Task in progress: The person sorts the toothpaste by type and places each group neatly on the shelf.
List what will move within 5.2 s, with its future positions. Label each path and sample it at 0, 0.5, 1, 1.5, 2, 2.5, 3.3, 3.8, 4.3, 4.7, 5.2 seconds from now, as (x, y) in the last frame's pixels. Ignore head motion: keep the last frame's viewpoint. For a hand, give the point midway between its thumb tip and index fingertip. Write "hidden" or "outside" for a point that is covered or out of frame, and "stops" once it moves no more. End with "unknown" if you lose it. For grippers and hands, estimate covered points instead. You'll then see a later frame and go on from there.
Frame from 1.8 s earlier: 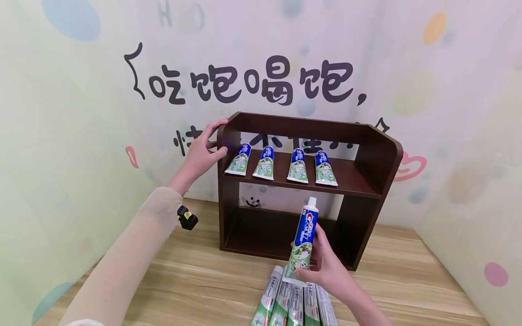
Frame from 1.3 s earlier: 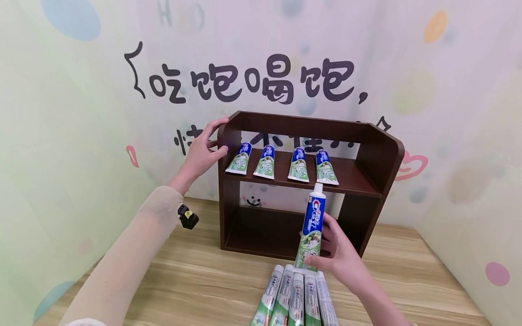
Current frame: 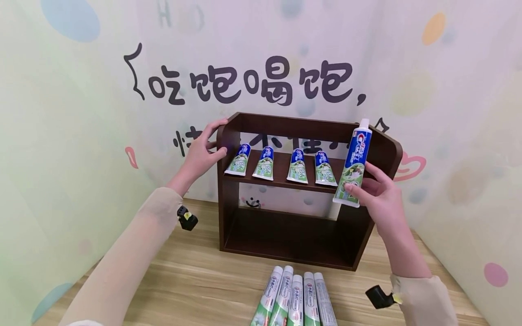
blue and green toothpaste tube: (354, 165) (359, 150) (358, 157) (357, 163) (358, 163) (356, 165) (350, 170) stops
right hand: (356, 171) (358, 156) (356, 158) (354, 167) (354, 170) (352, 173) (351, 174) stops

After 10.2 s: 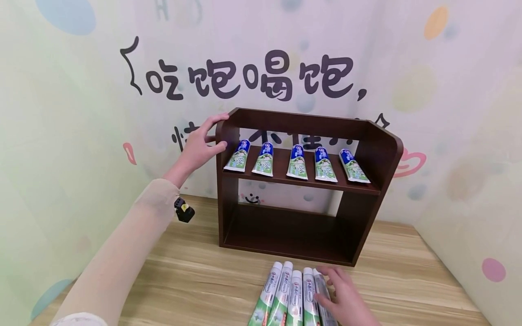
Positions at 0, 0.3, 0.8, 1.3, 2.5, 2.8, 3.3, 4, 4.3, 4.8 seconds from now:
white and green toothpaste tube: (325, 302) (325, 302) (326, 301) (331, 301) (337, 302) (336, 301) (332, 297) (309, 275) (293, 258) (274, 242)
right hand: (312, 283) (313, 286) (316, 290) (322, 288) (329, 298) (328, 296) (329, 289) (306, 259) (291, 245) (274, 232)

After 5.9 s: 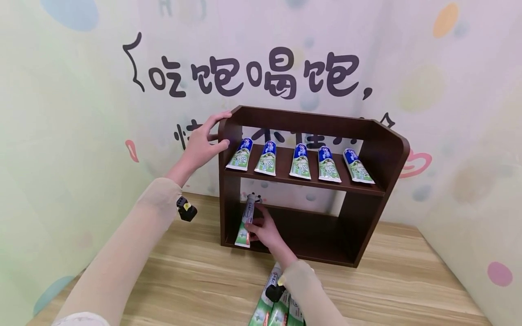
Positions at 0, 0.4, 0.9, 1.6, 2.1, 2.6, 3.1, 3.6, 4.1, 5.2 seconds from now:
white and green toothpaste tube: (246, 222) (240, 221) stops
right hand: (250, 214) (244, 213) (241, 218) (237, 225) stops

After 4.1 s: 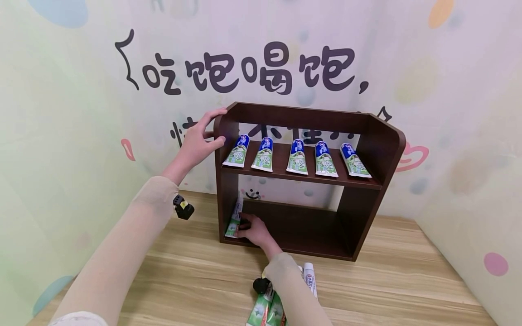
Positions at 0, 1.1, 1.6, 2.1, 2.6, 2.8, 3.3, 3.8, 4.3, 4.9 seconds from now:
right hand: (236, 223) (236, 224) (236, 226) (244, 225) (257, 232) (264, 237) (281, 250) (295, 261) (302, 272) (305, 282)

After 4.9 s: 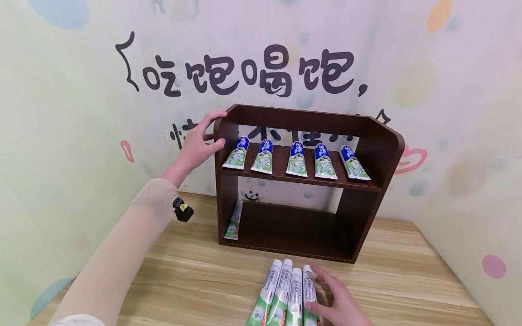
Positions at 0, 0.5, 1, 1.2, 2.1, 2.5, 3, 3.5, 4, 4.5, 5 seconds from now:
white and green toothpaste tube: (310, 300) (310, 300) (310, 299) (310, 299) (313, 298) (311, 293) (300, 281) (289, 261) (277, 244) (270, 226) (265, 211)
right hand: (305, 284) (301, 294) (301, 296) (301, 296) (309, 290) (308, 286) (298, 272) (288, 255) (277, 239) (271, 222) (267, 207)

